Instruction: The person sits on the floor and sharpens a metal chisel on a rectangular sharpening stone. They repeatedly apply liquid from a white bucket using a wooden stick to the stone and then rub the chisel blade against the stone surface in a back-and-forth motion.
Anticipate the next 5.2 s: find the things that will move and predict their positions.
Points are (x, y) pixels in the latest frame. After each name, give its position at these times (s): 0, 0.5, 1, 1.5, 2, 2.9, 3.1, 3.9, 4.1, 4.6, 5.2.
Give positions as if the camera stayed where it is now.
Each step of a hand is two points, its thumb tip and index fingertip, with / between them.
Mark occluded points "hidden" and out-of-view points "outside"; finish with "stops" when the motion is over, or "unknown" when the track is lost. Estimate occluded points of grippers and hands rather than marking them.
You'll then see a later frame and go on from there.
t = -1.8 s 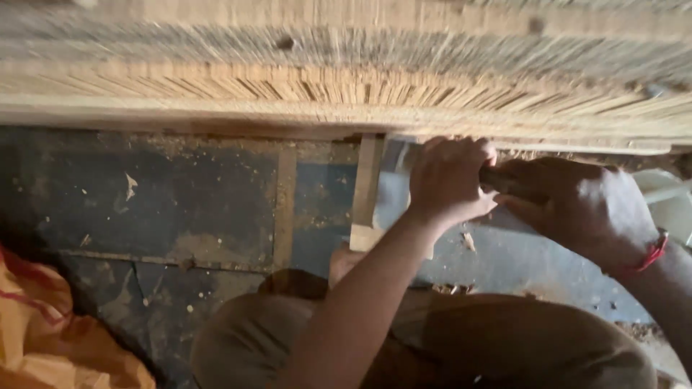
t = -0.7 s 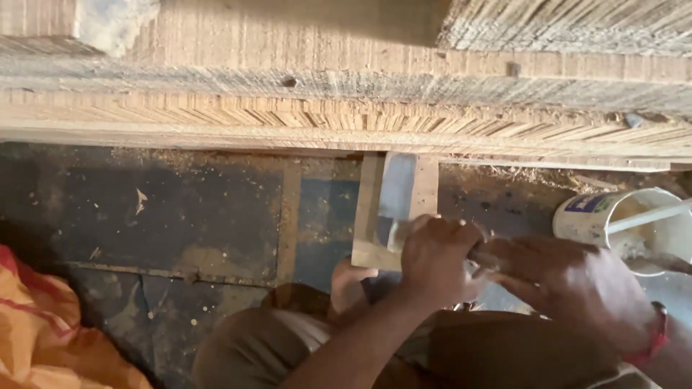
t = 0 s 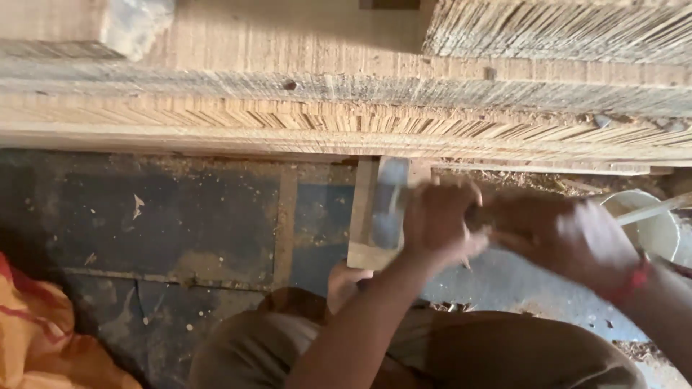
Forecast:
wide chisel with thick wooden handle: (474, 216) (477, 236) (473, 226) (469, 202) (502, 345) outside outside (349, 313) (288, 253) stops
flat scraper with thin dark red handle: (656, 259) (656, 259) (656, 259) (656, 259) (656, 259) (656, 259) (656, 259) (656, 259) (642, 249) outside (665, 267)
left hand: (485, 223)/(474, 211) (494, 237)/(482, 215) (486, 233)/(474, 212) (481, 236)/(477, 210) (398, 362)/(395, 323) outside outside (369, 330)/(367, 295) (306, 255)/(309, 258) (315, 248)/(315, 248) (317, 251)/(314, 247)
right hand: (487, 235)/(480, 216) (496, 247)/(484, 227) (495, 246)/(481, 230) (485, 240)/(484, 217) outside/(567, 343) outside/(572, 378) outside/(566, 385) (665, 319)/(682, 301) (647, 245)/(644, 252) outside outside

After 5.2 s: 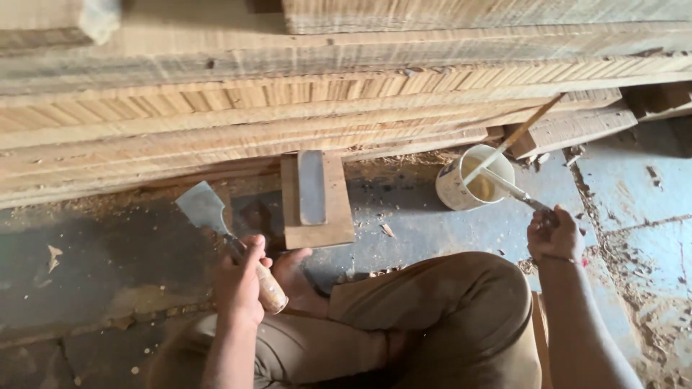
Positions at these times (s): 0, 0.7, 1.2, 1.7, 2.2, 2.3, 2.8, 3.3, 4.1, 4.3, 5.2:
wide chisel with thick wooden handle: (235, 247) (214, 249) (213, 246) (215, 247) (220, 250) (229, 250) (263, 239) (370, 215) (384, 179) (384, 194) (387, 182)
flat scraper with thin dark red handle: (522, 197) (365, 194) (339, 204) (342, 221) (344, 217) (361, 212) (546, 194) (498, 178) stops
left hand: (260, 240)/(258, 240) (237, 237)/(240, 241) (235, 236)/(238, 237) (238, 237)/(241, 241) (248, 235)/(246, 238) (256, 238)/(251, 240) (285, 241)/(282, 243) (408, 216)/(393, 214) (394, 193)/(380, 183) (398, 202)/(382, 195) (399, 180)/(380, 182)
right hand: (562, 203)/(554, 205) (370, 201)/(376, 183) (339, 213)/(339, 200) (349, 232)/(351, 222) (355, 231)/(355, 216) (373, 218)/(376, 209) (567, 191)/(564, 195) (424, 259)/(423, 220) (407, 190)/(404, 164) (405, 198)/(396, 176) (395, 177)/(387, 169)

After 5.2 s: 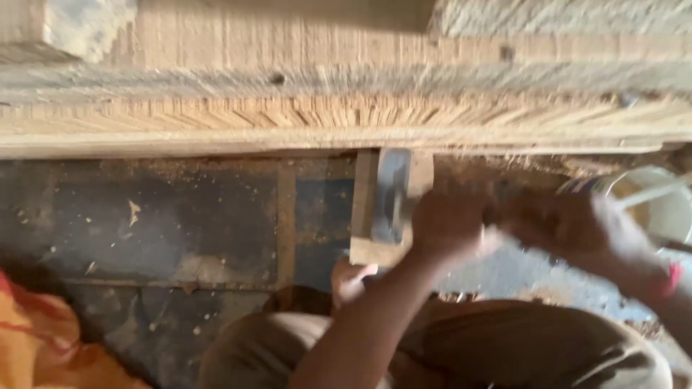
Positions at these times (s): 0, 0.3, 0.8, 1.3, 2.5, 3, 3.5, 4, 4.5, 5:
wide chisel with thick wooden handle: (487, 216) (480, 227) (482, 223) (485, 189) (464, 203) (473, 185) (475, 225) (481, 255) (471, 220) (465, 174)
left hand: (503, 213)/(475, 209) (497, 222)/(477, 215) (501, 218)/(474, 209) (501, 220)/(475, 215) (475, 223)/(458, 215) (486, 196)/(471, 192) (481, 241)/(463, 227) (495, 239)/(483, 236) (471, 239)/(470, 237) (476, 200)/(467, 197)
right hand: (504, 218)/(493, 201) (501, 224)/(484, 205) (498, 232)/(489, 213) (505, 225)/(502, 210) (477, 222)/(488, 197) (484, 206)/(474, 194) (492, 252)/(485, 227) (490, 258)/(494, 232) (496, 235)/(473, 220) (498, 220)/(511, 200)

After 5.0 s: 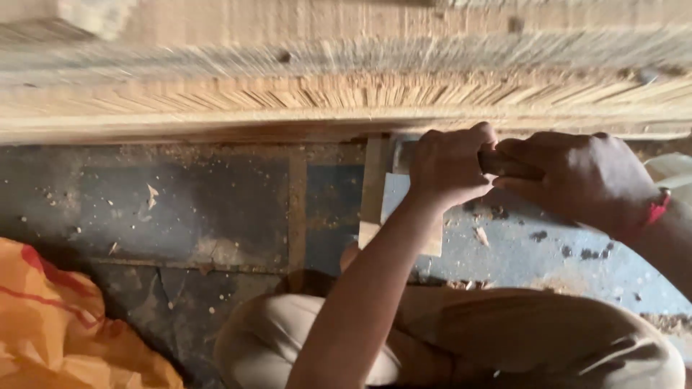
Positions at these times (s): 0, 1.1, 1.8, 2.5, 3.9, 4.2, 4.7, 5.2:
wide chisel with thick wooden handle: (480, 161) (485, 230) (487, 189) (487, 178) (486, 175) (487, 186) (486, 165) (482, 184)
left hand: (491, 188)/(481, 185) (496, 223)/(494, 207) (491, 199)/(484, 191) (496, 203)/(490, 185) (496, 192)/(484, 176) (506, 184)/(489, 165) (494, 190)/(487, 184) (488, 197)/(483, 185)
right hand: (514, 209)/(529, 189) (503, 244)/(488, 212) (504, 215)/(495, 195) (502, 207)/(497, 197) (506, 202)/(500, 175) (513, 206)/(502, 183) (512, 205)/(516, 192) (497, 211)/(494, 183)

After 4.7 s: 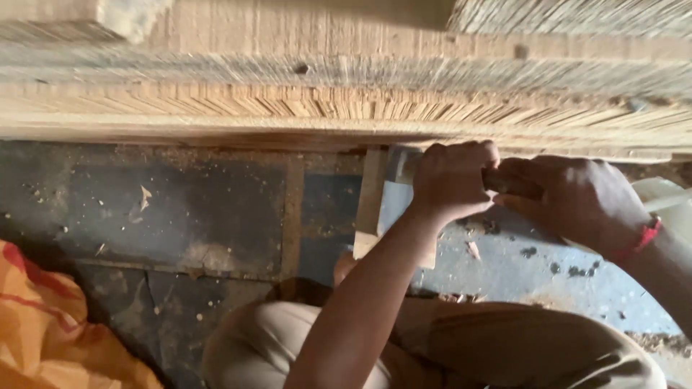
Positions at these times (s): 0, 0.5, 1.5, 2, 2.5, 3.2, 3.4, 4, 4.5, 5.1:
wide chisel with thick wooden handle: (484, 178) (481, 196) outside outside outside outside outside outside outside (548, 313)
left hand: (491, 203)/(484, 196) (485, 209)/(481, 197) outside outside outside outside outside outside outside (424, 226)/(377, 187)
right hand: (508, 218)/(511, 206) (495, 222)/(493, 195) outside/(595, 374) outside outside outside/(560, 372) outside/(556, 371) outside/(514, 359) outside (579, 348)/(528, 333)

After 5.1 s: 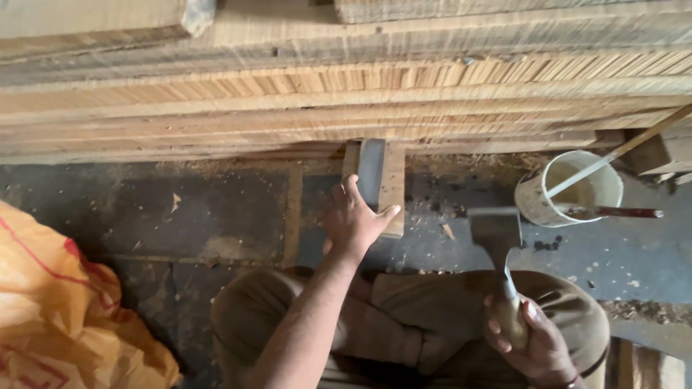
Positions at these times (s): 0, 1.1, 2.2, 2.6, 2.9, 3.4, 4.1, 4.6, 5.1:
wide chisel with thick wooden handle: (505, 279) (549, 276) (318, 228) (310, 225) (306, 219) (297, 212) (291, 209) (298, 204) (297, 214)
flat scraper with thin dark red handle: (605, 212) (605, 212) (604, 225) (595, 221) (643, 219) (440, 179) (378, 197) (382, 191) (595, 216)
grey rectangular sharpening stone: (370, 173) (358, 184) (366, 177) stops
left hand: (391, 206)/(350, 174) (368, 221)/(336, 197) (332, 223)/(336, 225) (322, 218)/(323, 219) (318, 211)/(318, 213) (307, 199)/(313, 202) (303, 197)/(310, 202) (310, 198)/(316, 201) (312, 203)/(313, 205)
right hand: (533, 306)/(492, 301) (562, 322)/(582, 299) (620, 221)/(633, 226) (604, 209)/(607, 211) (690, 227)/(690, 224) (468, 184)/(473, 173) (402, 211)/(409, 197) (393, 205)/(388, 197) (632, 232)/(633, 226)

